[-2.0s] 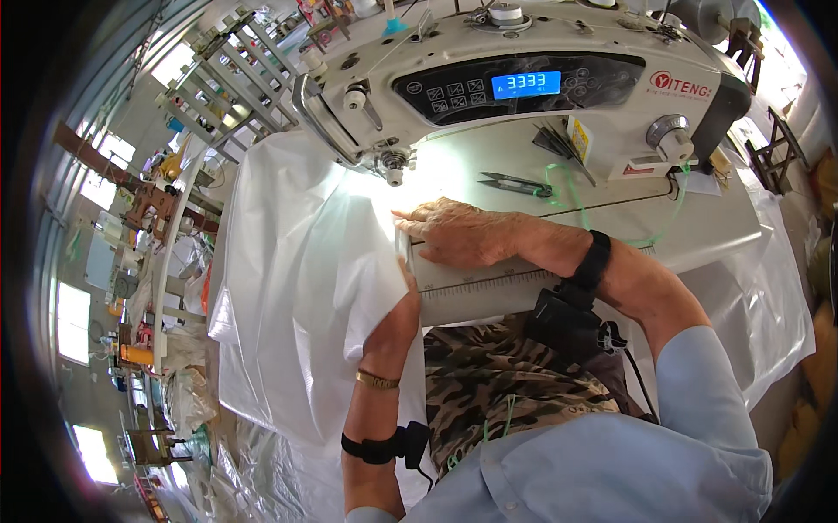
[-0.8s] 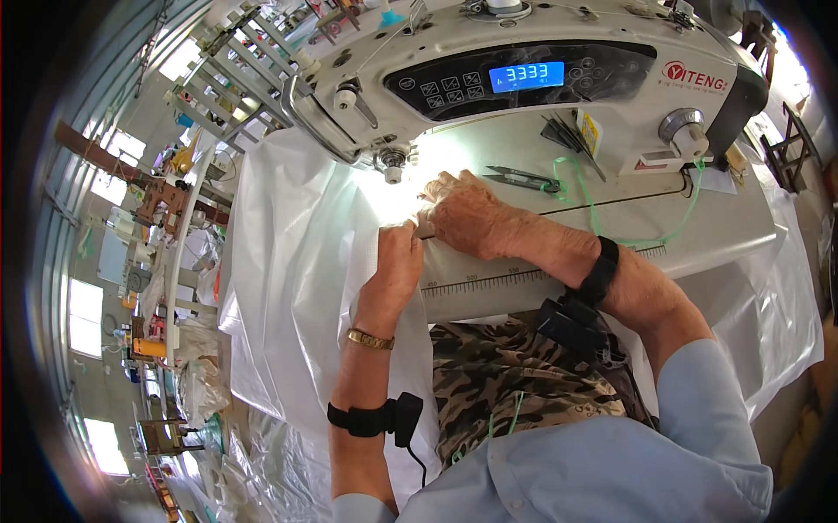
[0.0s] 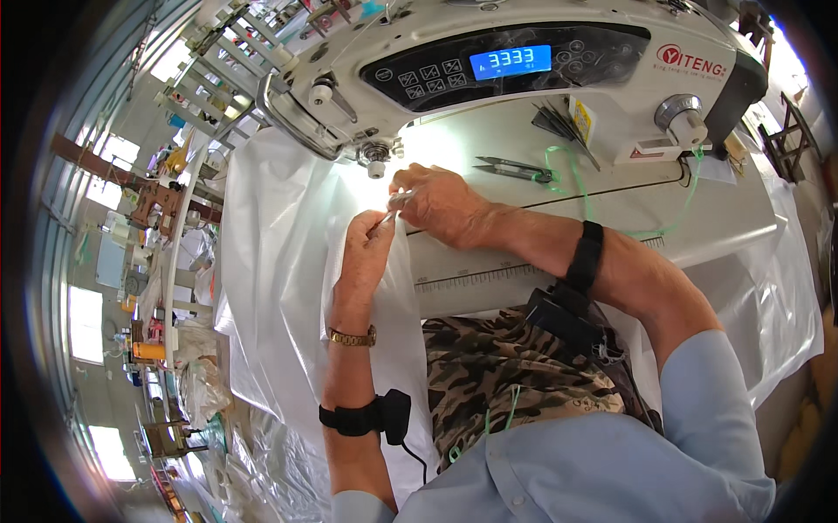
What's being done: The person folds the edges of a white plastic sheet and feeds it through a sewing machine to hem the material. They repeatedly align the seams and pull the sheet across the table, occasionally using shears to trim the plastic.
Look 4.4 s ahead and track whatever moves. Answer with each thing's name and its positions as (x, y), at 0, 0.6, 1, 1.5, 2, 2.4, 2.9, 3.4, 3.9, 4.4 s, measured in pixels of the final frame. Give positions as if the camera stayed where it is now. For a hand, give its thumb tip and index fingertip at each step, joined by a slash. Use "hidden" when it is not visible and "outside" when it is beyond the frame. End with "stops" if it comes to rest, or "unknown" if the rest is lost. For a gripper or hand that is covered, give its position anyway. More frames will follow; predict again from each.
white plastic sheet: (304, 268) (301, 274) (305, 269) (297, 267) (299, 264) (297, 274) (293, 241) (292, 240) (283, 244) (279, 259)
left hand: (391, 219)/(391, 227) (395, 248)/(390, 217) (394, 246)/(400, 233) (387, 223)/(390, 213) (387, 214)/(388, 206) (390, 216)/(389, 211) (378, 218)/(375, 202) (380, 217)/(374, 204) (375, 219)/(370, 205) (373, 227)/(367, 212)
right hand: (409, 213)/(405, 208) (410, 219)/(416, 215) (411, 217)/(415, 205) (418, 218)/(421, 208) (419, 222)/(418, 207) (427, 224)/(427, 215) (413, 225)/(407, 205) (411, 228)/(406, 207) (408, 227)/(401, 206) (397, 224)/(398, 211)

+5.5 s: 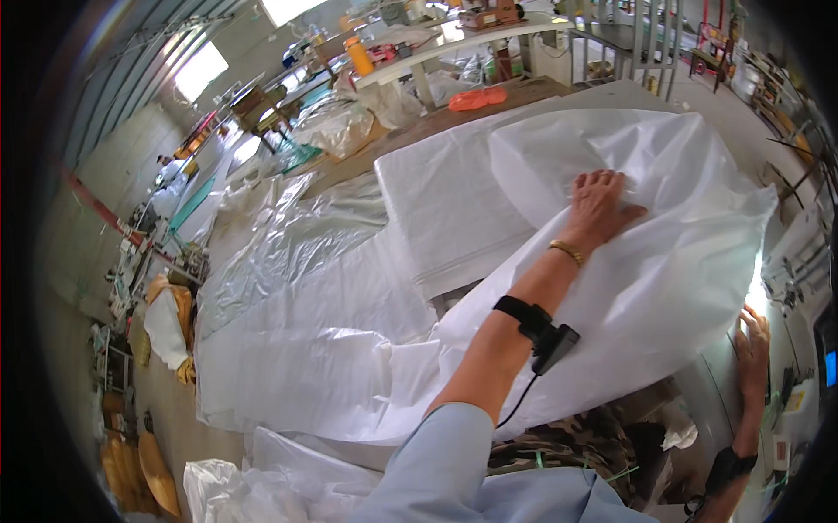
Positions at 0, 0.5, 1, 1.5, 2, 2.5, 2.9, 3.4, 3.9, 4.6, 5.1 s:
white plastic sheet: (628, 261) (620, 264) (629, 263) (554, 261) (591, 263) (573, 237) (458, 178) (510, 236) (575, 259) (590, 276) (550, 259)
left hand: (639, 212)/(622, 180) (651, 209)/(641, 190) (650, 202)/(651, 195) (441, 202)/(433, 188) (593, 387)/(611, 378) (498, 356)/(506, 344) (469, 364)/(479, 356) (473, 361)/(481, 357) (587, 357)/(608, 328) (548, 408)/(558, 397) (382, 129)/(371, 113)
right hand: (741, 336)/(742, 317) (760, 337)/(759, 323) (768, 340)/(771, 325) (719, 390)/(727, 370) (586, 367)/(587, 358) (655, 266)/(626, 295) (599, 329)/(588, 320) (585, 332)/(586, 314) (592, 350)/(582, 345) (558, 343)/(541, 343) (572, 353)/(576, 311)

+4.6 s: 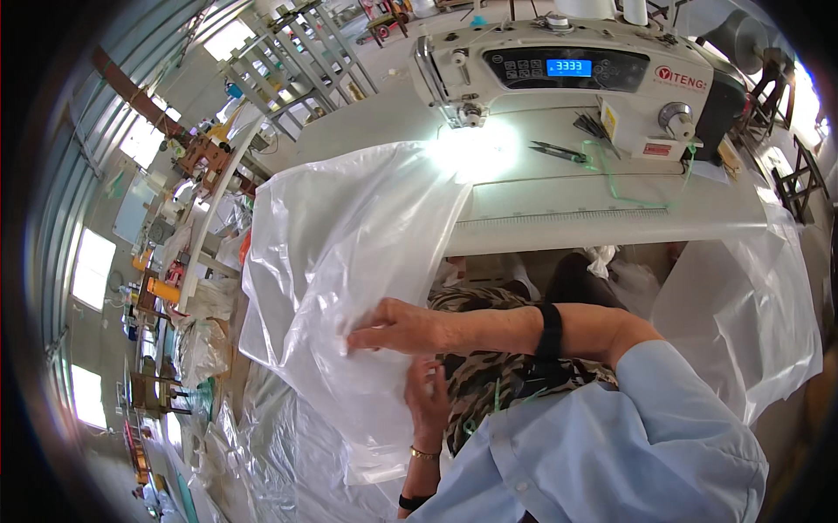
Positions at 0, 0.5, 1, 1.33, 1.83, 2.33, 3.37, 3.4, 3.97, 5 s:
white plastic sheet: (347, 288) (323, 306) (342, 299) (341, 307) (331, 314) (371, 327) (414, 252) (415, 250) (418, 242) (379, 287)
left hand: (448, 370)/(444, 358) (195, 338)/(186, 333) (397, 331)/(398, 321) (393, 351)/(387, 336) (278, 364)/(273, 375) (357, 358)/(363, 353) (428, 326)/(430, 316) (427, 325)/(430, 316) (455, 310)/(454, 300) (393, 344)/(381, 320)
right hand: (348, 344)/(359, 351) (391, 333)/(362, 313) (422, 314)/(409, 311) (425, 306)/(402, 300) (421, 321)/(409, 320) (535, 344)/(524, 340) (580, 298)/(572, 287) (578, 298)/(571, 287) (563, 309)/(560, 296) (517, 345)/(505, 339)

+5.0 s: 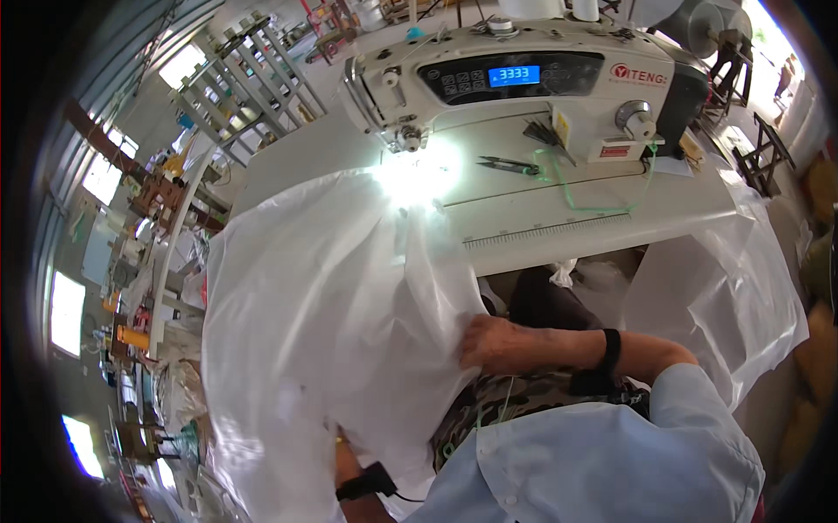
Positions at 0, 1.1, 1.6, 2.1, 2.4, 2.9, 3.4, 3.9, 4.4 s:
white plastic sheet: (334, 327) (322, 333) (345, 329) (340, 327) (338, 329) (344, 331) (351, 341) (323, 364) (353, 335)
left hand: (357, 381)/(342, 359) (307, 402)/(300, 394) (399, 403)/(393, 390) (357, 341)/(352, 342) (388, 358)/(376, 370) (432, 388)/(407, 370) (284, 422)/(273, 407) (168, 342)/(175, 322) (329, 431)/(332, 419)
right hand: (482, 368)/(469, 364) (484, 399)/(471, 393) (443, 374)/(430, 360) (442, 363)/(444, 360) (414, 320)/(415, 337) (497, 313)/(500, 329) (511, 316)/(516, 319) (380, 315)/(371, 307) (374, 364)/(392, 387)

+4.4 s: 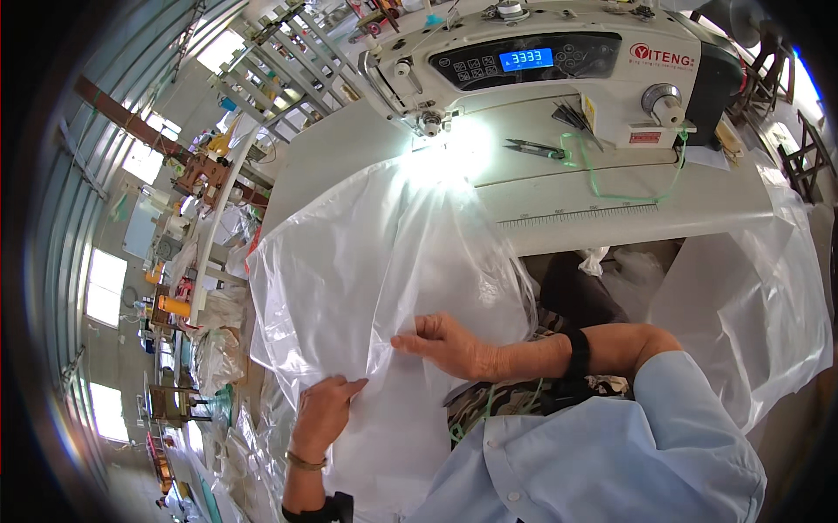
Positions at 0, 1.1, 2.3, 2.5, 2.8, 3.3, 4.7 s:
white plastic sheet: (380, 307) (368, 310) (389, 292) (389, 298) (376, 305) (373, 302) (375, 298)
left hand: (349, 396)/(354, 385) (335, 216)/(328, 227) (475, 307)/(471, 320) (476, 302)/(473, 315) (473, 302)/(471, 312) (461, 302)/(466, 312) (428, 298)/(428, 307)
right hand: (391, 336)/(407, 360) (452, 160)/(454, 156) (539, 307)/(547, 297) (533, 308)/(539, 298) (501, 311)/(512, 305) (475, 335)/(478, 328) (427, 312)/(426, 324)

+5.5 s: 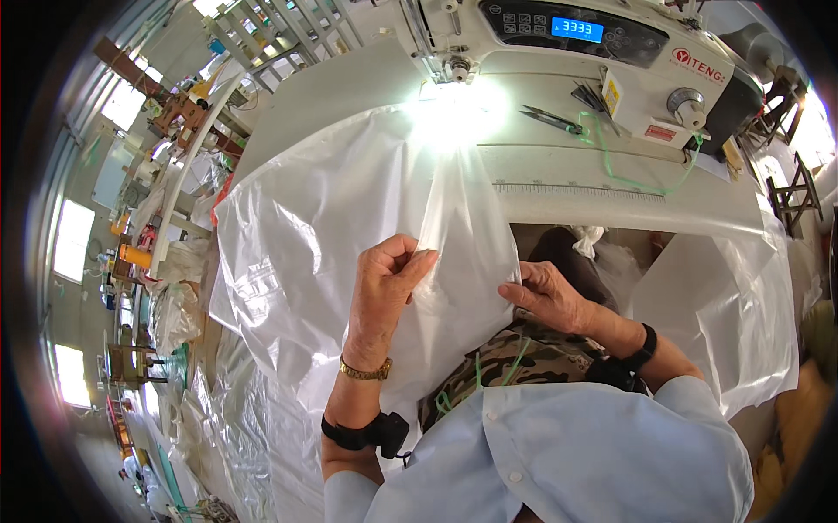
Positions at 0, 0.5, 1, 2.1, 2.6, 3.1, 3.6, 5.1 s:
white plastic sheet: (360, 255) (347, 258) (356, 235) (324, 252) (333, 254) (331, 254) (332, 253) (342, 246)
left hand: (432, 248)/(422, 270) (464, 260)/(458, 270) (425, 249)/(424, 267) (423, 296)/(424, 289) (424, 284)/(423, 250) (433, 274)/(422, 252) (415, 264)/(415, 251) (463, 250)/(462, 235)
right hand: (500, 290)/(489, 285) (466, 300)/(486, 287) (439, 298)/(445, 280) (451, 171)/(440, 165) (457, 147)/(449, 143) (459, 143)/(459, 137) (460, 139)/(457, 137) (460, 144)/(468, 137)

